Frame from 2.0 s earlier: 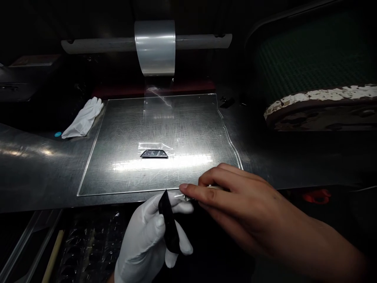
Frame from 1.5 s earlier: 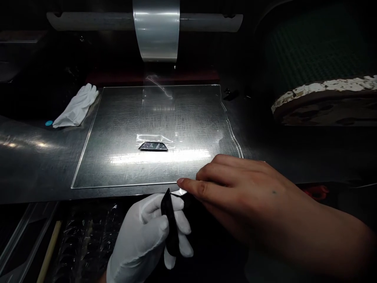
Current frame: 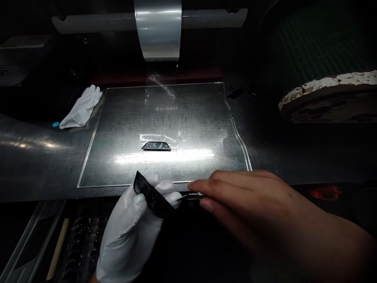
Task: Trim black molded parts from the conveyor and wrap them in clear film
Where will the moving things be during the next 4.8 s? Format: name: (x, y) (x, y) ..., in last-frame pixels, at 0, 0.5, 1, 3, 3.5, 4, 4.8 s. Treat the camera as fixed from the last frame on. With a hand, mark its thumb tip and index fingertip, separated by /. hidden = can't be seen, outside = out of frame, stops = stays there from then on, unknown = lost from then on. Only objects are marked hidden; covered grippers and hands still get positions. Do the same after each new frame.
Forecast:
black molded plastic part: (153, 197) (148, 195) (150, 193) hidden hidden hidden (168, 130)
black molded plastic part: (156, 146) (156, 146) (156, 146) (156, 146) (156, 146) (156, 146) (164, 146)
slim metal utility knife: (193, 197) (184, 201) (184, 202) (301, 151) stops
red air blow gun: (325, 193) (325, 193) (325, 193) (232, 215) (372, 256) (356, 196) hidden
clear film strip: (161, 99) (161, 99) (161, 99) (161, 99) (161, 99) (161, 99) (157, 93)
left hand: (149, 189)/(155, 179) (144, 188)/(148, 179) (150, 187)/(150, 178) (181, 191)/(180, 190) (230, 188)/(224, 180) unknown
right hand: (208, 203)/(194, 199) (202, 204)/(180, 198) (204, 206)/(189, 204) (232, 222)/(232, 217) (321, 241)/(312, 233) (253, 200)/(251, 205) (172, 129)/(174, 133)

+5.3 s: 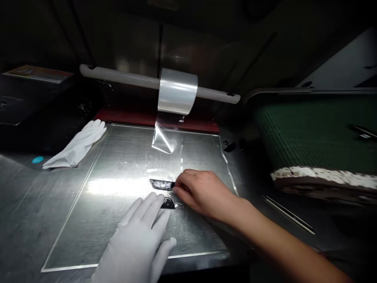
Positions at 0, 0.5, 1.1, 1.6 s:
black molded plastic part: (166, 203) (159, 202) (159, 202) (165, 203)
slim metal utility knife: (289, 214) (284, 211) (157, 190) (284, 216)
right hand: (182, 188)/(185, 192) (290, 214)/(284, 209) (166, 191)/(160, 187) (291, 224)/(282, 210)

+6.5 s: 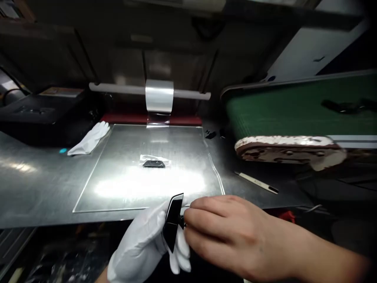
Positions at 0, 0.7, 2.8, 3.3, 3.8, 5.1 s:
black molded plastic part: (173, 222) (180, 231) hidden hidden (160, 220) (160, 226)
slim metal utility knife: (257, 182) (257, 182) (257, 182) (257, 182) (230, 180) (173, 221)
left hand: (168, 207)/(191, 210) (172, 228)/(189, 207) unknown
right hand: (200, 241)/(190, 240) (202, 238)/(195, 230) unknown

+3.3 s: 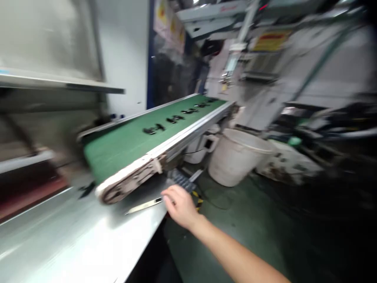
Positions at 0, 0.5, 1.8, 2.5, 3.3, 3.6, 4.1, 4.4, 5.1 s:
slim metal utility knife: (145, 206) (113, 235) outside outside outside outside outside outside outside
right hand: (162, 201)/(160, 197) (96, 251)/(90, 247) unknown

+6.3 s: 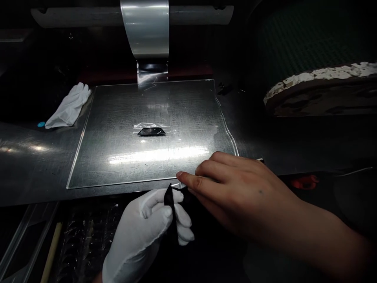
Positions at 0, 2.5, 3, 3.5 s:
black molded plastic part: (171, 213) (149, 212) (144, 214) (138, 217)
slim metal utility knife: (181, 186) (188, 211) (187, 213) (194, 206)
left hand: (173, 200)/(184, 198) (149, 212)/(149, 194) unknown
right hand: (195, 189)/(179, 176) (205, 218)/(198, 221) (198, 217)/(201, 229) (208, 213)/(192, 208)

